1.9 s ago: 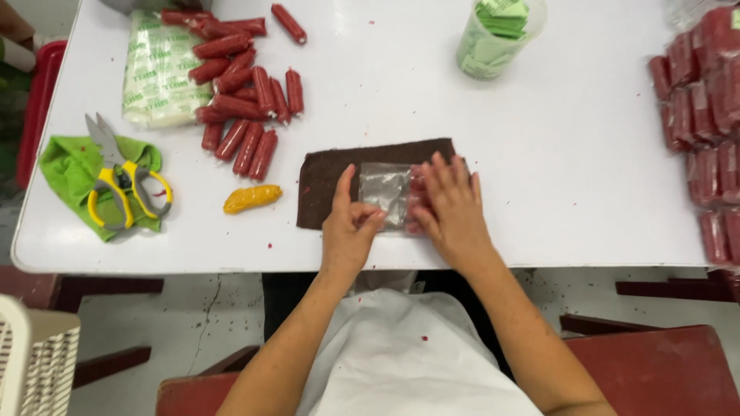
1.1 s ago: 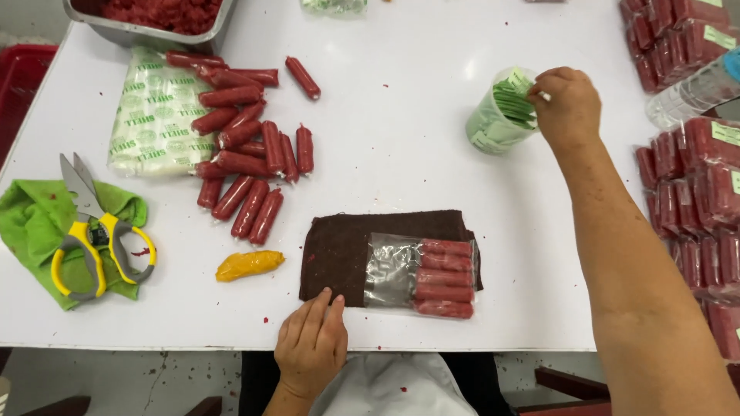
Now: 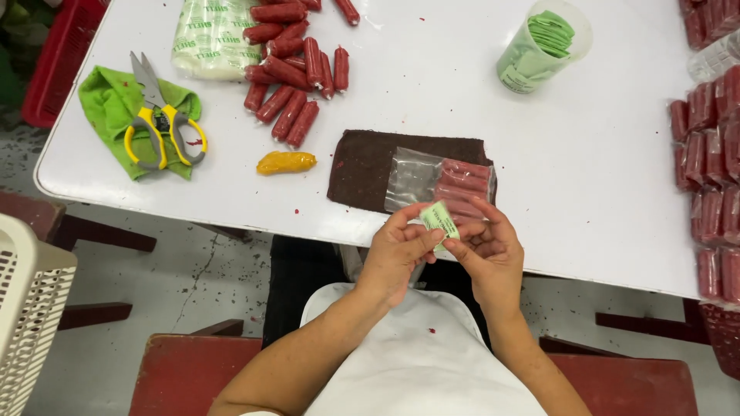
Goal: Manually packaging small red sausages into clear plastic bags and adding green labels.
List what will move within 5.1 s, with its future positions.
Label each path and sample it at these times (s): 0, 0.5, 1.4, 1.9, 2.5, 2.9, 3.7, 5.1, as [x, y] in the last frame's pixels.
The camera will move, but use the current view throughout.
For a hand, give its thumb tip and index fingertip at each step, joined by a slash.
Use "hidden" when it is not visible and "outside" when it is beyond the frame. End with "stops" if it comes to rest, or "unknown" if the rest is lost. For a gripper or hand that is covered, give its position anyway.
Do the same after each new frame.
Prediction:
green paper label: [439, 222] [369, 170] [420, 177] [433, 182] [453, 184] [456, 181] [419, 189] [441, 183]
left hand: [440, 233]/[428, 206] [364, 175]/[357, 157] [411, 180]/[408, 177] [423, 184]/[421, 181] [442, 188]/[437, 176] [423, 193]/[443, 176] [409, 189]/[403, 170] [422, 190]/[426, 187]
right hand: [445, 242]/[477, 198] [443, 234]/[483, 160] [450, 227]/[471, 154] [453, 226]/[472, 153] [456, 225]/[468, 159] [457, 213]/[466, 154] [492, 174]/[484, 166] [387, 235]/[426, 175]

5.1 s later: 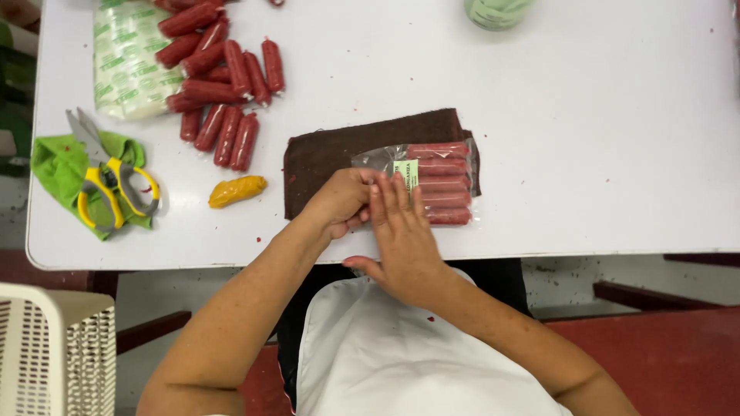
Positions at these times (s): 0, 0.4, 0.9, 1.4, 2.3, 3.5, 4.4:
clear plastic bag of red sausages: [419, 184] [398, 192] [400, 197] [393, 187] [417, 192] hidden hidden
green paper label: [406, 179] [403, 197] [420, 192] hidden hidden hidden hidden
left hand: [385, 192]/[391, 187] [392, 207]/[389, 204] [345, 212]/[362, 213] [373, 272]/[320, 133] [413, 216]/[412, 179] [378, 237]/[377, 221] [180, 145]/[184, 155]
right hand: [343, 262]/[371, 186] [425, 196]/[438, 139] [413, 150]/[400, 127] [450, 183]/[451, 183] [427, 207]/[482, 120] unknown

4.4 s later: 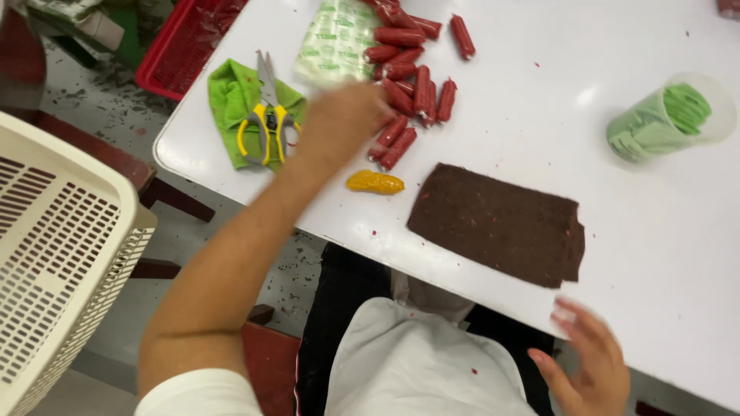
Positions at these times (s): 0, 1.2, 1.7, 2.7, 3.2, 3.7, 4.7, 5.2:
clear plastic bag: hidden [546, 219] [551, 211] [576, 200] [584, 205] [591, 200] [554, 226] [572, 229]
bunch of three red sausages: [432, 98] [439, 95] [445, 114] [492, 219] [491, 210] [491, 210] [512, 268] [497, 250]
small red sausage: [398, 148] [398, 148] [398, 148] [398, 148] [405, 138] [489, 163] [513, 260] [496, 243]
left hand: [378, 127]/[372, 135] [441, 86]/[437, 75] [454, 126]/[453, 94] [501, 171]/[510, 145] [409, 158]/[421, 131] [490, 184]/[513, 166] [514, 286]/[525, 244] [512, 265]/[511, 236]
right hand: [530, 358]/[554, 314] [536, 241]/[529, 228] [520, 231]/[521, 229] [542, 233]/[533, 228] [550, 238]/[543, 221] [558, 242]/[545, 227] [546, 287]/[529, 229] [525, 278]/[512, 229]

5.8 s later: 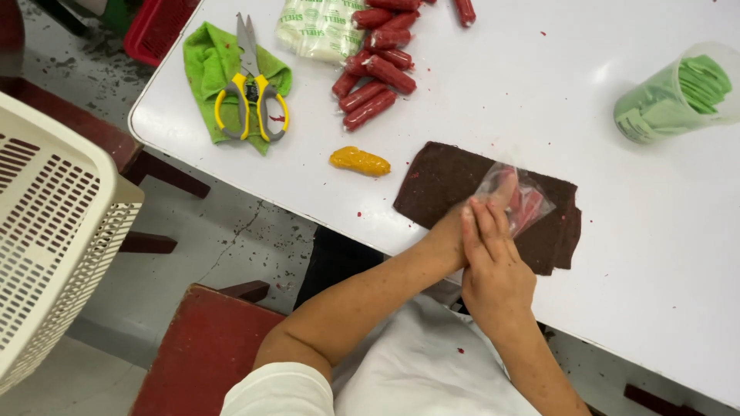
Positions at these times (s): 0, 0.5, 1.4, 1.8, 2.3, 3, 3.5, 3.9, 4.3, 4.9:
clear plastic bag: [513, 201] [471, 193] [473, 197] [467, 192] [461, 193] [479, 199] [515, 197] [519, 197] [505, 203] [518, 212]
bunch of three red sausages: [520, 205] [490, 196] [478, 201] [477, 200] [476, 198] [492, 200] [519, 194] [523, 194] [509, 189] [523, 196]
small red sausage: [509, 191] [483, 177] [476, 174] [473, 172] [468, 174] [479, 173] [498, 172] [501, 168] [479, 181] [499, 174]
small red sausage: [465, 8] [465, 8] [465, 8] outside [374, 196] [491, 200] [523, 191] [528, 191] [512, 186] [527, 193]
left hand: [479, 249]/[505, 188] [480, 225]/[496, 210] [440, 212]/[427, 215] [456, 17]/[472, 8] [382, 201]/[374, 181] [464, 227]/[475, 203] [488, 217]/[485, 216] [455, 204]/[447, 193] [454, 246]/[444, 247] [527, 218]/[531, 206]
right hand: [475, 251]/[462, 213] [528, 192]/[529, 177] [508, 202]/[503, 179] [510, 200]/[506, 177] [507, 200]/[505, 175] [537, 197]/[552, 160] [579, 155]/[552, 124] [464, 237]/[470, 190] [482, 206]/[474, 196] [506, 271]/[503, 267]

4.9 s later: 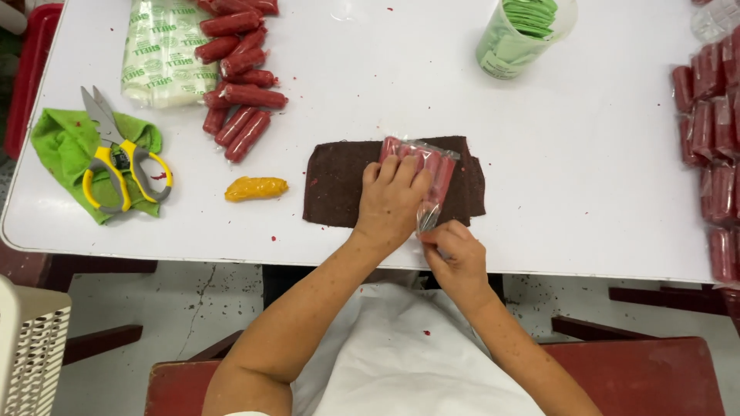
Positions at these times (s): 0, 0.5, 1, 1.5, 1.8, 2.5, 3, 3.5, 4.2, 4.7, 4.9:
clear plastic bag: [416, 185] [396, 201] [403, 188] [402, 184] [404, 187] [404, 187] [404, 187] [404, 187] [404, 187] [402, 186] [409, 188]
bunch of three red sausages: [417, 169] [409, 186] [426, 186] [425, 186] [428, 189] stops
small red sausage: [390, 156] hidden hidden hidden [429, 159] stops
small red sausage: [419, 165] [407, 187] [415, 186] [423, 186] [427, 187] stops
green paper label: hidden hidden hidden hidden hidden hidden outside [490, 187] [421, 265] [356, 187] [398, 183]
left hand: [424, 188]/[422, 176] [347, 209]/[343, 187] [408, 201]/[364, 145] [340, 181]/[290, 138] [352, 189]/[331, 147] [330, 209]/[324, 184] [328, 211]/[327, 192] [370, 212]/[381, 195] [411, 268]/[401, 241] [346, 194]/[343, 189] [387, 189]/[384, 183]
right hand: [425, 243]/[418, 241] [401, 163]/[386, 155] [389, 223]/[394, 171] [384, 230]/[407, 161] [465, 168]/[476, 127] [539, 16]/[533, 7] [570, 0]/outside [501, 186]/[551, 109] [430, 269]/[451, 200] [430, 238]/[447, 150] [433, 239]/[446, 153]

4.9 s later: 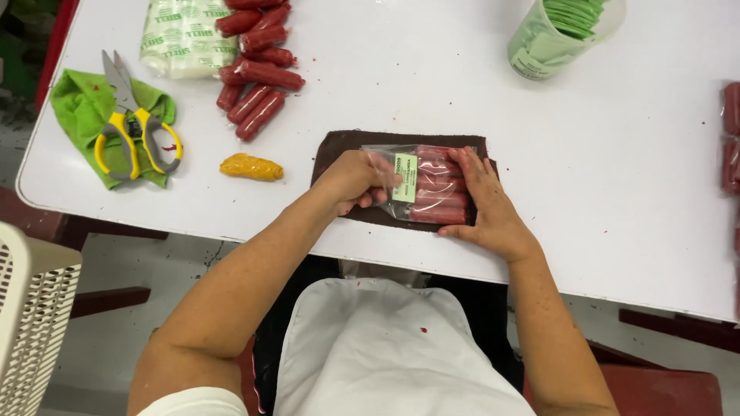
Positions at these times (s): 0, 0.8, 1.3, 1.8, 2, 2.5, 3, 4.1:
clear plastic bag: [416, 184] [420, 181] [437, 197] [464, 198] [462, 198] [483, 208] [538, 226] hidden
bunch of three red sausages: [441, 185] [445, 182] [424, 205] [462, 202] [460, 214] [465, 217] [523, 224] hidden
green paper label: [405, 178] [436, 178] hidden hidden hidden hidden [519, 235] hidden
left hand: [393, 183]/[391, 176] [375, 188]/[376, 189] [404, 240]/[380, 148] [440, 200]/[442, 189] [433, 198]/[427, 169] [449, 224]/[468, 200] [467, 238]/[468, 181] [475, 189]/[463, 130]
right hand: [434, 239]/[458, 151] [439, 136]/[430, 119] [479, 160]/[482, 159] [521, 197]/[514, 204] [510, 200]/[536, 192] [468, 238]/[512, 172] [568, 229]/[606, 220] unknown

